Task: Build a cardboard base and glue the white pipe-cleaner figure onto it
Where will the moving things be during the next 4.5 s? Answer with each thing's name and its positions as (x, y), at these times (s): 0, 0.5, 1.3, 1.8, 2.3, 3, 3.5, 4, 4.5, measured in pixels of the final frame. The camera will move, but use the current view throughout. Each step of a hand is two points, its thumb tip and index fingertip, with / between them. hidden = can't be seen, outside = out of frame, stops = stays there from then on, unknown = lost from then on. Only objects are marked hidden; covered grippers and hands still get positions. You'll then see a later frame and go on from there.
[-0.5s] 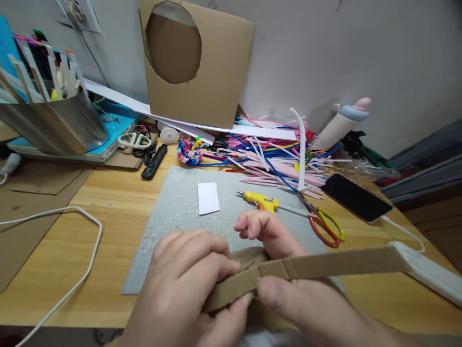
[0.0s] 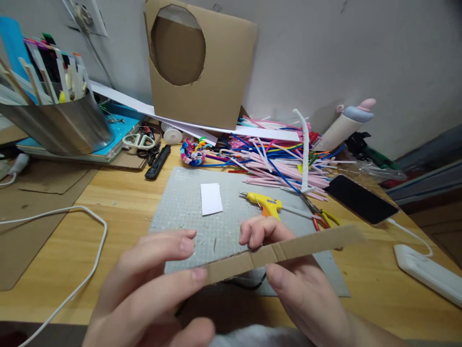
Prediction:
round cardboard base: (224, 275) (229, 271) (219, 249) (224, 244) (219, 255) (222, 250) (227, 254) (231, 253) (230, 252)
narrow cardboard strip: (307, 245) (315, 247) (264, 198) (256, 197) (261, 216) (249, 192) (255, 191) (215, 204) (202, 209)
red and yellow scissors: (320, 215) (320, 215) (320, 215) (320, 215) (335, 217) (375, 235) (338, 277) (335, 299) (313, 298)
right hand: (269, 272)/(254, 252) (270, 278)/(255, 255) (307, 241)/(315, 245) (316, 225)/(315, 241) (340, 222)/(341, 210) (369, 246)/(385, 253) (303, 277)/(312, 269) (294, 320)/(294, 306) (281, 322)/(287, 316)

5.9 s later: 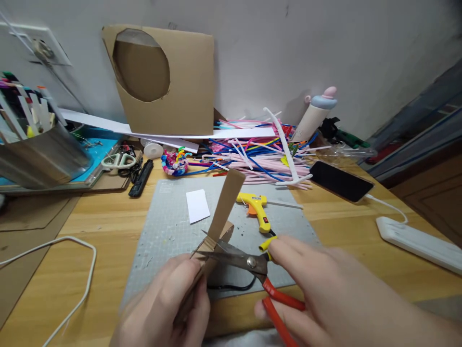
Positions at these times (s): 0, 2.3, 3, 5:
red and yellow scissors: (263, 270) (302, 225) stops
right hand: (267, 296)/(278, 286) (219, 316)/(219, 281) (220, 317)/(219, 280) (198, 303)/(203, 290)

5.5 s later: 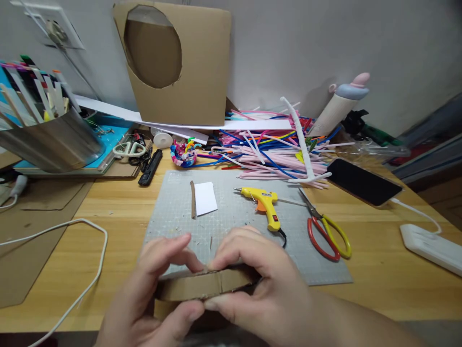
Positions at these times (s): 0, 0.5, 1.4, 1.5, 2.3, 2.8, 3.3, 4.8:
round cardboard base: (208, 284) (206, 292) (224, 279) (225, 280) (231, 284) (226, 288) (231, 312) (237, 295)
left hand: (191, 294)/(183, 238) (203, 318)/(192, 259) (221, 291)/(214, 252) (221, 291)/(215, 253) (232, 301)/(227, 263) (234, 295)/(229, 250) (233, 324)/(221, 321) (224, 288)/(238, 276)
right hand: (207, 302)/(213, 280) (220, 290)/(217, 287) (271, 209)/(285, 241) (264, 216)/(277, 249) (265, 213)/(277, 243) (246, 250)/(257, 278) outside/(222, 315) (249, 282)/(248, 287)

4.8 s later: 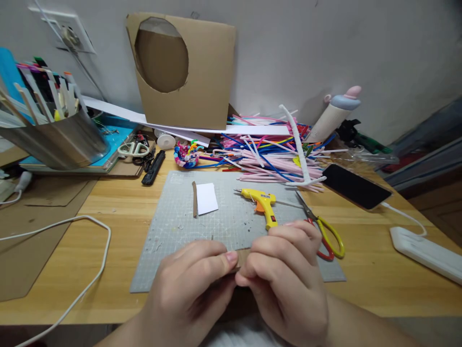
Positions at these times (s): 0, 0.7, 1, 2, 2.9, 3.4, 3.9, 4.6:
round cardboard base: (240, 280) (231, 259) (220, 263) (225, 274) (218, 264) (173, 220) (295, 166) (287, 182)
left hand: (228, 276)/(242, 263) (204, 276)/(214, 256) (194, 253)/(187, 238) (203, 238)/(191, 227) (198, 227)/(190, 221) (139, 209)/(137, 207) (248, 230)/(239, 202) (185, 256)/(172, 224)
right hand: (253, 265)/(250, 273) (288, 213)/(250, 224) (247, 246)/(242, 223) (245, 223)/(239, 221) (267, 216)/(265, 221) (250, 214)/(250, 220) (317, 182)/(316, 166) (310, 186)/(307, 173)

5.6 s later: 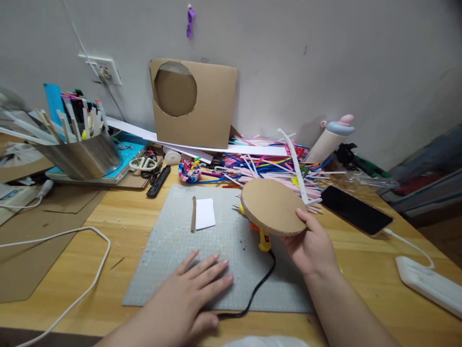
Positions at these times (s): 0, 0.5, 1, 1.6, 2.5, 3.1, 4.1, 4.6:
round cardboard base: (274, 207) (266, 212) (266, 211) (234, 226) (220, 236) (227, 277) (219, 242) (214, 230)
small white card: (205, 214) (205, 214) (181, 200) (142, 209) stops
left hand: (211, 303)/(227, 267) (181, 221)/(173, 208) (193, 214)/(194, 203) (199, 210)/(188, 188) (203, 216)/(195, 190) (224, 257)/(233, 230) (200, 269)/(217, 260) unknown
right hand: (294, 211)/(291, 198) (287, 212)/(284, 201) (288, 211)/(285, 200) (262, 220)/(253, 210) (243, 246)/(253, 210) (244, 257)/(239, 233) (239, 284)/(233, 243) (237, 235)/(246, 203)

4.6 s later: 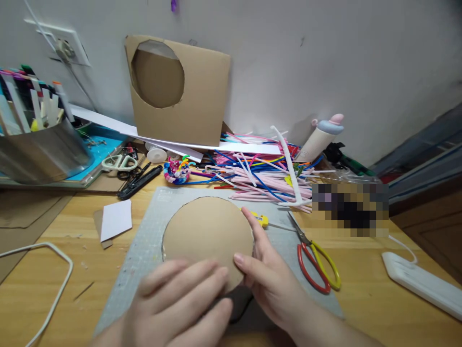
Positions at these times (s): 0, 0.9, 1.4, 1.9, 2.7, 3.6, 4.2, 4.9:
round cardboard base: (208, 246) (210, 258) (203, 248) (205, 239) (210, 267) (212, 283) (213, 293) (221, 263)
red and yellow scissors: (312, 254) (312, 254) (315, 263) (311, 271) (298, 294) (299, 290) (321, 290) (317, 277)
right hand: (238, 252)/(243, 209) (300, 224)/(293, 215) (318, 273)/(323, 271) unknown

